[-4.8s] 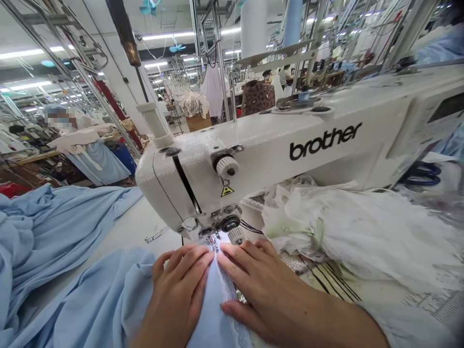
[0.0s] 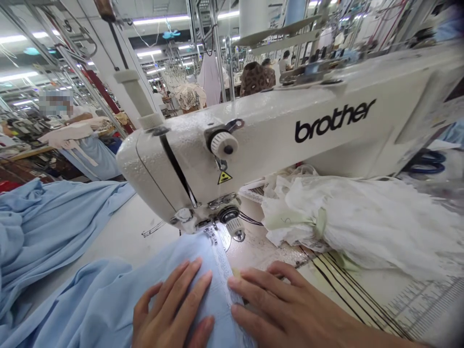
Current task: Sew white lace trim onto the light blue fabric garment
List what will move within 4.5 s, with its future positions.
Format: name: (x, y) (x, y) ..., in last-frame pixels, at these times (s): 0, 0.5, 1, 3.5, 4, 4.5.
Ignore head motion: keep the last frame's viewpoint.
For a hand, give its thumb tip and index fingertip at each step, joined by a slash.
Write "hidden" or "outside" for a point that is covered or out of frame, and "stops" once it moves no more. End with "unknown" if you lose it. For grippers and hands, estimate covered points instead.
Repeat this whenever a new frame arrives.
light blue garment with lace trim: (130, 293) (126, 291) (128, 293) (127, 278) (128, 292) (123, 289)
right hand: (255, 322)/(238, 309) (236, 346)/(225, 286) (240, 347)/(225, 285) outside/(232, 301) outside/(246, 337) (244, 339)/(235, 306)

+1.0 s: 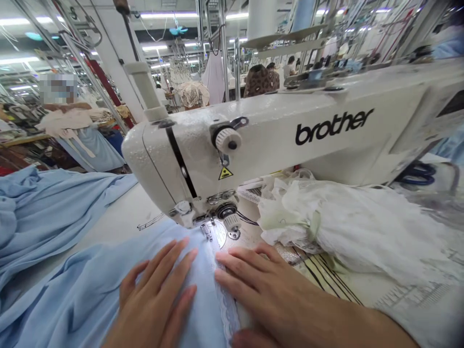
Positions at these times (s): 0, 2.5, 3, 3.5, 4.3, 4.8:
light blue garment with lace trim: (123, 282) (122, 268) (123, 280) (118, 277) (123, 275) (122, 276)
left hand: (187, 285)/(198, 255) (177, 299)/(184, 263) unknown
right hand: (230, 339)/(219, 280) (233, 340)/(225, 295) outside/(236, 329) (235, 331)/(227, 300) (253, 343)/(231, 316) (247, 328)/(237, 312)

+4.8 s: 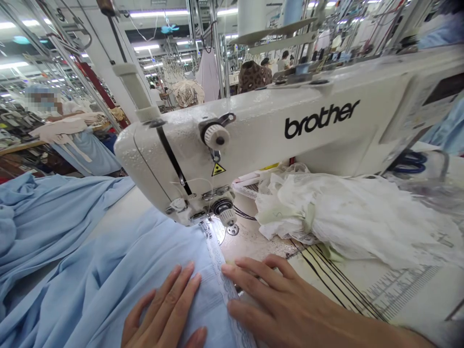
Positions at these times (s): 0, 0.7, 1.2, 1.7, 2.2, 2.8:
light blue garment with lace trim: (123, 276) (121, 271) (123, 273) (117, 269) stops
right hand: (246, 318)/(237, 304) outside/(220, 271) (238, 347)/(220, 272) (235, 333)/(219, 268) (230, 330)/(216, 261) (226, 334)/(214, 270)

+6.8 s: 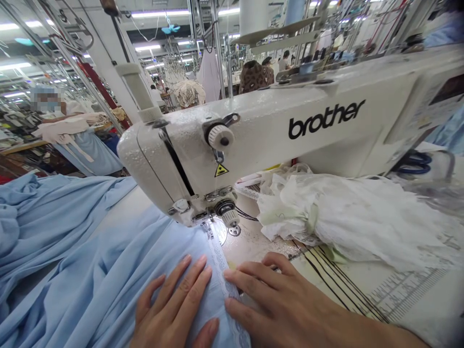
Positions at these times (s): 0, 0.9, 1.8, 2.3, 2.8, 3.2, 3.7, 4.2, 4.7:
light blue garment with lace trim: (123, 274) (125, 275) (119, 272) (119, 273) (117, 268) (120, 266) (118, 269) (115, 267) (113, 263)
left hand: (207, 312)/(211, 272) (203, 308)/(213, 272) (201, 275)/(208, 247) (203, 292)/(216, 267) (197, 267)/(212, 245) (195, 268)/(211, 252) (196, 266)/(213, 256) (198, 262)/(213, 253) (196, 259)/(212, 251)
right hand: (243, 314)/(233, 303) (235, 337)/(225, 297) (221, 303)/(219, 272) (229, 304)/(224, 285) (220, 288)/(222, 268) (221, 279)/(222, 267) (222, 270)/(225, 269) (221, 255)/(226, 261) (220, 257)/(225, 262)

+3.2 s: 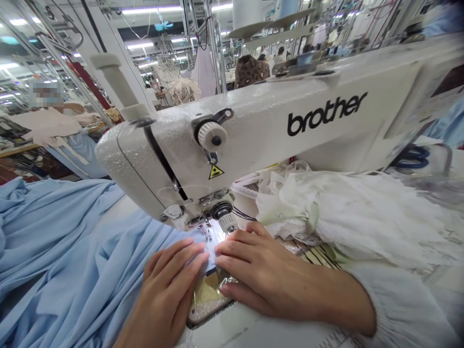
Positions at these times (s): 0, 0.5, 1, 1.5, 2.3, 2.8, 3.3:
light blue garment with lace trim: (112, 276) (111, 279) (107, 276) (105, 273) stops
left hand: (193, 273)/(210, 256) (194, 272)/(212, 260) (196, 267)/(212, 257) (194, 264)/(210, 254) (191, 258)/(210, 251) (199, 260)/(212, 253) (196, 255)/(211, 249)
right hand: (220, 285)/(222, 271) (221, 274)/(225, 273) (220, 259)/(226, 264) (219, 261)/(224, 265) (215, 258)/(222, 260) (214, 258)/(218, 257) (219, 254)/(221, 258)

